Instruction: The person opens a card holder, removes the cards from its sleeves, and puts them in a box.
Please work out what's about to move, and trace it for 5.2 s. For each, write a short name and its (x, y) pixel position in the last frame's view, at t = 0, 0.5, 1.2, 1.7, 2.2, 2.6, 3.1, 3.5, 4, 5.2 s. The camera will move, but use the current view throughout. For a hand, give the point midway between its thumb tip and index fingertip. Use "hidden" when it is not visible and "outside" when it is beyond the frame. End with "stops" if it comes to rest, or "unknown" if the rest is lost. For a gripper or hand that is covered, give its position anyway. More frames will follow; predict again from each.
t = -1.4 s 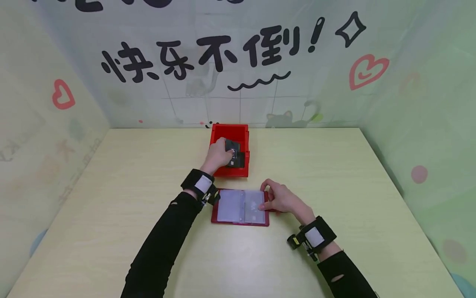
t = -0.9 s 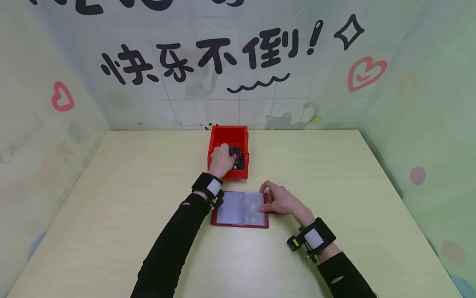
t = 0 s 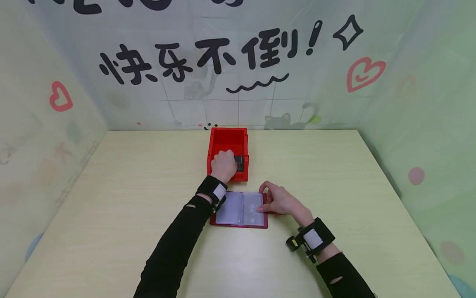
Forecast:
left hand: (231, 162) (234, 170) (239, 207) (238, 201) (238, 197) (237, 198) (226, 196) (231, 195) (241, 196) (240, 195)
right hand: (255, 199) (255, 199) (255, 198) (252, 196) (247, 199) (238, 204) (252, 198) stops

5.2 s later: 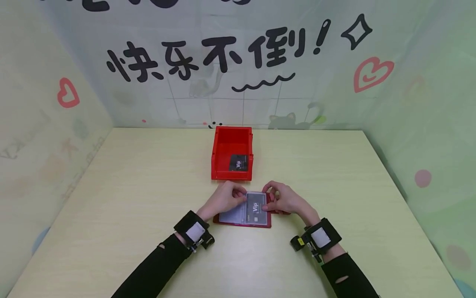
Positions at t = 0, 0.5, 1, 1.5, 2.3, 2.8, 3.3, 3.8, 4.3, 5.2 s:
black VIP card: (256, 209) (256, 209) (256, 209) (256, 209) (257, 208) (254, 207) (252, 206) (244, 206) (234, 198) (238, 153)
left hand: (244, 194) (244, 195) (244, 195) (244, 194) (247, 198) (246, 202) (244, 200) (240, 199) (230, 187) (232, 148)

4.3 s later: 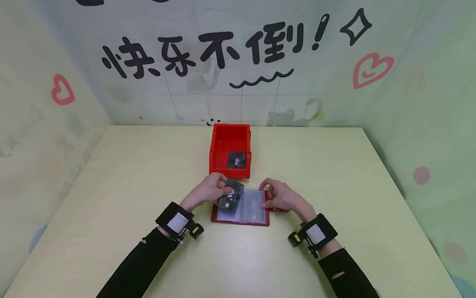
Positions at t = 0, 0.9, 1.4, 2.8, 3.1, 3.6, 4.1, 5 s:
black VIP card: (231, 195) (235, 151) (239, 158) stops
left hand: (228, 185) (230, 146) (234, 156) (240, 187) (241, 199) (240, 195) (239, 188) (241, 194)
right hand: (256, 196) (256, 196) (256, 196) (256, 196) (256, 196) (252, 189) (244, 194) (254, 196)

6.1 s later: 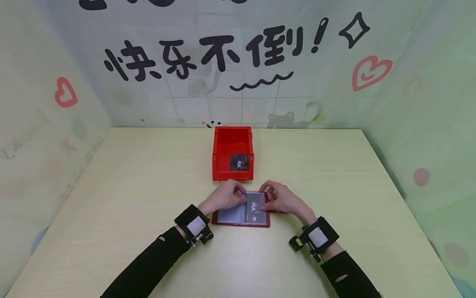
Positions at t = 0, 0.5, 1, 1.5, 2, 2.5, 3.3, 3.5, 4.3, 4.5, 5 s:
black VIP card: (255, 209) (255, 209) (255, 209) (255, 209) (255, 209) (254, 207) (255, 208) (254, 208) (243, 208) (236, 205) (232, 191)
left hand: (244, 195) (244, 195) (244, 193) (244, 192) (244, 191) (242, 189) (245, 193) (245, 194) (240, 196) (234, 196) (230, 183)

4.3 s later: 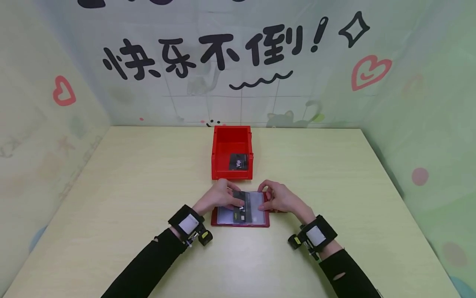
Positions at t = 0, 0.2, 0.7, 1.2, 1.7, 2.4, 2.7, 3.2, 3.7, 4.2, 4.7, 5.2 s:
black VIP card: (242, 207) (235, 205) (231, 190) (232, 158) (240, 155) (243, 163) stops
left hand: (239, 196) (233, 195) (229, 182) (229, 150) (235, 147) (237, 161) (239, 160) (241, 199) (239, 199) (239, 193) (232, 196) (235, 196)

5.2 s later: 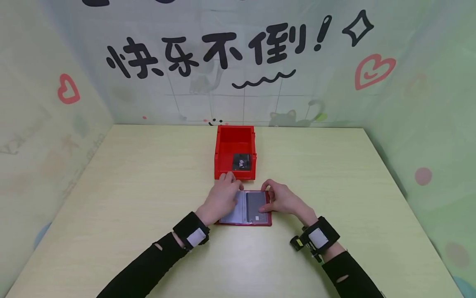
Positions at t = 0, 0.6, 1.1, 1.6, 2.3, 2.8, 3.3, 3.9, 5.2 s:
plain black chip card: (257, 208) (257, 208) (257, 208) (257, 208) (255, 207) (242, 204) (235, 198) (240, 165) (243, 160)
left hand: (237, 195) (245, 195) (245, 195) (247, 196) (243, 200) (238, 195) (233, 187) (231, 159) (238, 160)

